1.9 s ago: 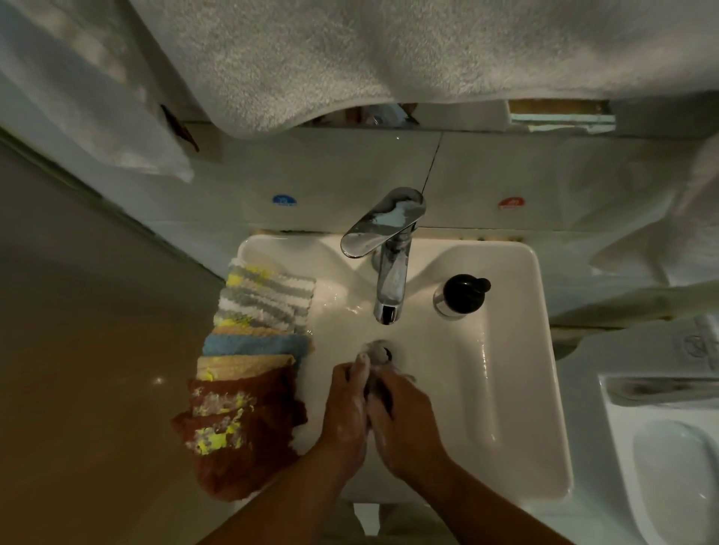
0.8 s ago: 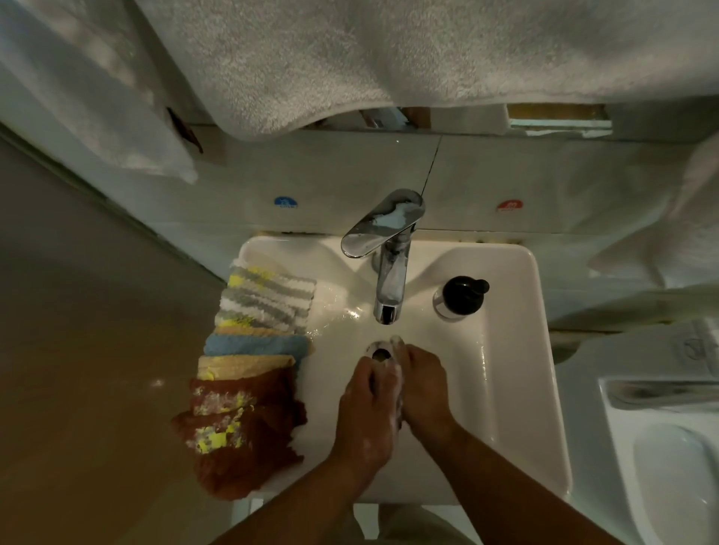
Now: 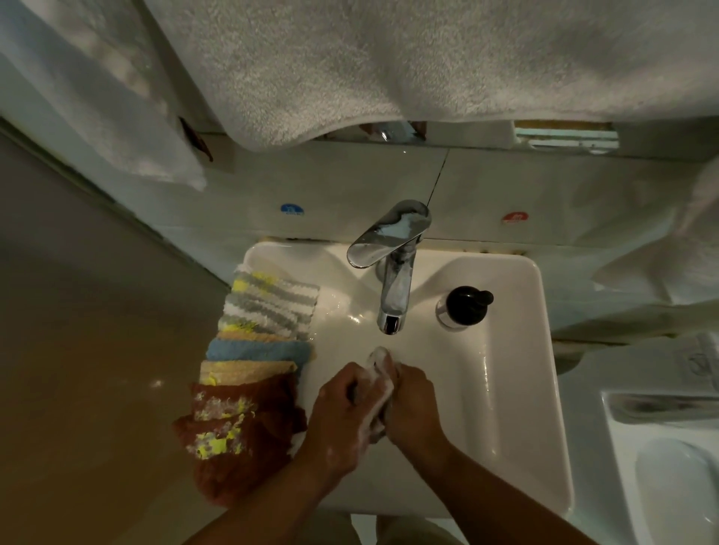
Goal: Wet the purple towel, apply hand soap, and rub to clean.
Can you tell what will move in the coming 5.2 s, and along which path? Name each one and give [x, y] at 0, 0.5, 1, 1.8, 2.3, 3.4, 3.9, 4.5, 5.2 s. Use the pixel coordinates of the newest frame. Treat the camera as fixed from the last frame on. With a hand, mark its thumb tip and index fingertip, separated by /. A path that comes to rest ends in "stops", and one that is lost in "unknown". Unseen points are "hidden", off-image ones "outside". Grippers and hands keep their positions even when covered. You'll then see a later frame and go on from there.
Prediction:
purple towel: [379, 399] [335, 351] [337, 325] [358, 398] [396, 388] [373, 378] [368, 378] [362, 379] [373, 382]
left hand: [386, 377]/[374, 400] [329, 311]/[329, 319] [315, 270]/[331, 276] [350, 360]/[358, 361] [398, 347]/[397, 353] [368, 342]/[379, 346] [377, 359]/[374, 359] [379, 374]/[378, 357] [333, 357]/[346, 357]
right hand: [378, 356]/[376, 390] [319, 321]/[340, 303] [314, 281]/[333, 279] [357, 361]/[357, 372] [400, 341]/[395, 351] [375, 345]/[365, 354] [363, 358]/[373, 366] [371, 350]/[376, 350] [384, 378]/[378, 379]

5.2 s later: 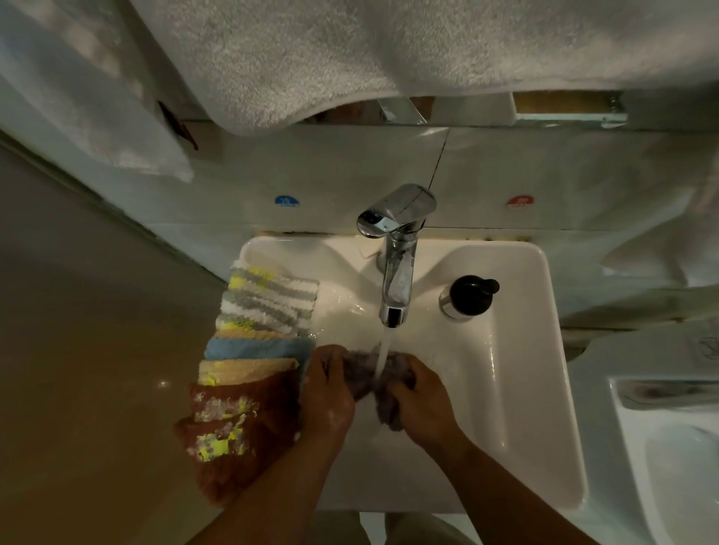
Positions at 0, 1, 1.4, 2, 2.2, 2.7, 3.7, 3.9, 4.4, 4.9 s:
left hand: [335, 353]/[348, 353] [368, 349]/[373, 355] [384, 348]/[388, 356] [356, 370]/[354, 363] [368, 361]/[374, 358] [370, 351]/[382, 339] [368, 348]/[378, 345] [363, 348]/[372, 354] [374, 345]/[376, 362] [372, 352]/[382, 365]
right hand: [388, 373]/[381, 374] [386, 352]/[379, 358] [374, 344]/[381, 352] [407, 341]/[406, 345] [385, 351]/[379, 376] [375, 355]/[373, 348] [375, 352]/[367, 362] [388, 346]/[387, 351] [403, 334]/[391, 354] [360, 355]/[365, 364]

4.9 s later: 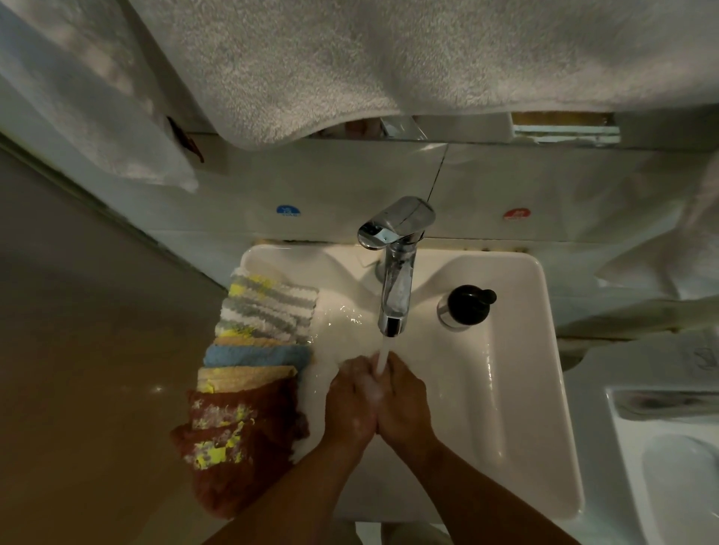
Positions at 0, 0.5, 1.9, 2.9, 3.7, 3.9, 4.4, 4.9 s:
left hand: [371, 360]/[381, 374] [363, 356]/[370, 364] [346, 351]/[353, 366] [389, 358]/[376, 370] [371, 351]/[382, 368] [357, 351]/[370, 351] [375, 364]/[382, 368] [355, 355]/[360, 344]
right hand: [359, 364]/[364, 373] [383, 362]/[372, 367] [417, 338]/[405, 358] [364, 364]/[375, 377] [377, 357]/[370, 369] [394, 347]/[378, 354] [360, 354]/[366, 364] [382, 350]/[366, 350]

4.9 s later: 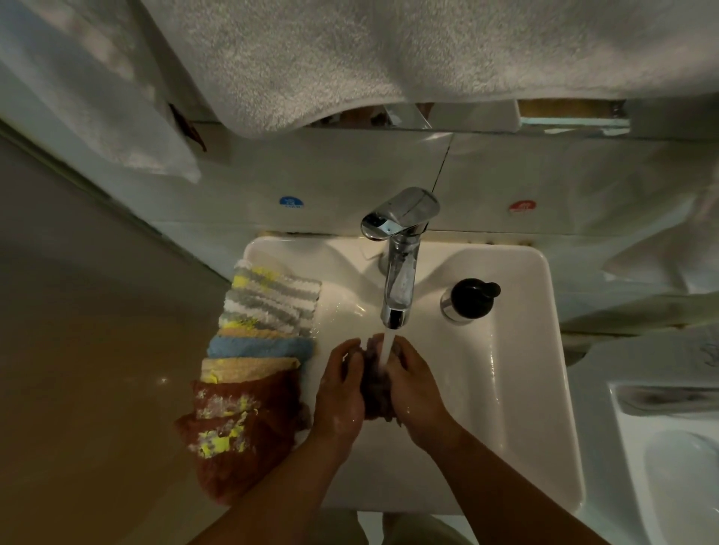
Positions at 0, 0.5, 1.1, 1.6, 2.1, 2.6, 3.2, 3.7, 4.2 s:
purple towel: [376, 382] [399, 388] [374, 309] [372, 399] [394, 396] [389, 395] [382, 393] [389, 390] [397, 387]
left hand: [357, 347]/[362, 336] [394, 355]/[400, 349] [356, 262]/[368, 251] [343, 350]/[365, 343] [399, 393]/[396, 374] [375, 352]/[391, 373] [364, 359]/[387, 372] [371, 366]/[379, 369] [380, 362]/[391, 376]
right hand: [384, 343]/[368, 342] [412, 352]/[393, 347] [374, 264]/[379, 209] [359, 420]/[353, 346] [398, 372]/[386, 375] [395, 359]/[377, 371] [378, 373]/[370, 373] [376, 399]/[380, 375] [396, 364]/[389, 368]

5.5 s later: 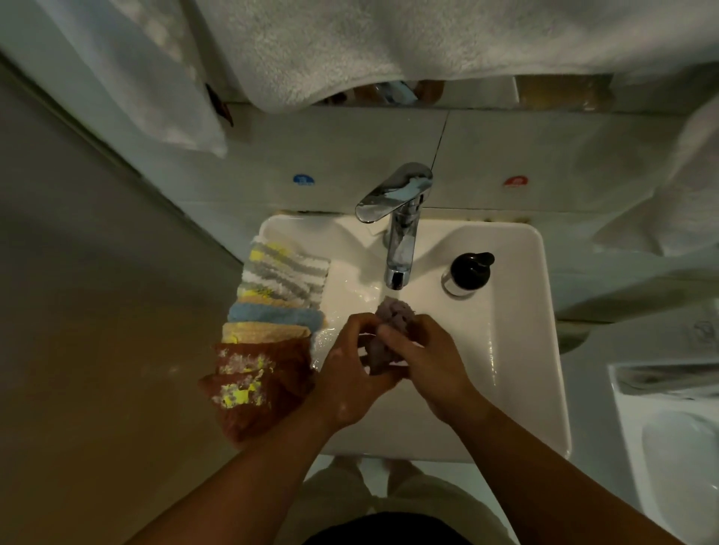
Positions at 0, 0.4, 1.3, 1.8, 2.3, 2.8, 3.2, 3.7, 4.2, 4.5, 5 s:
purple towel: [388, 334] [384, 337] [380, 350] [381, 347] [382, 347] [390, 341] [394, 341] [399, 344] [406, 335] stops
left hand: [403, 370]/[385, 328] [365, 329]/[371, 316] [332, 325]/[342, 326] [335, 330]/[336, 316] [339, 362]/[332, 307] [327, 365]/[332, 329] [328, 342]/[328, 333] [342, 357]/[336, 325] [350, 352]/[347, 317] [342, 353]/[348, 306] [371, 349]/[364, 302]
right hand: [381, 328]/[387, 325] [392, 335]/[391, 333] [428, 338]/[426, 346] [426, 349]/[422, 329] [435, 350]/[433, 342] [446, 358]/[447, 324] [457, 344]/[460, 337] [466, 312]/[459, 312] [474, 308]/[466, 306] [479, 306]/[470, 305] [447, 304]/[443, 311]

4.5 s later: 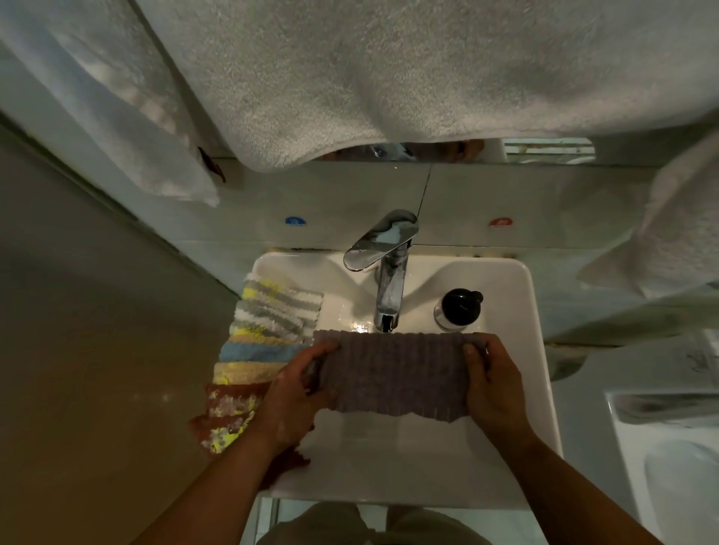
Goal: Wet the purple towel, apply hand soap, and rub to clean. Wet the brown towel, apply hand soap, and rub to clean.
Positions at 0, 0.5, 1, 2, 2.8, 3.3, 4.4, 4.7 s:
purple towel: [395, 374] [392, 378] [373, 381] [544, 333] [535, 326] [521, 333] stops
brown towel with yellow stain: [234, 442] [234, 442] [234, 442] [234, 442] [234, 442] [234, 442] [343, 423] [383, 408]
left hand: [334, 393]/[339, 346] [363, 390]/[356, 342] [366, 376]/[356, 344] [522, 344]/[522, 303] [456, 380]/[456, 354] [200, 406]/[203, 398] [294, 408]/[308, 370] [330, 392]/[344, 372]
right hand: [469, 345]/[460, 344] [438, 342]/[434, 349] [404, 355]/[404, 356] [576, 334]/[564, 304] [532, 356]/[528, 348] [313, 406]/[306, 391] [400, 412]/[395, 382] [434, 405]/[416, 385]

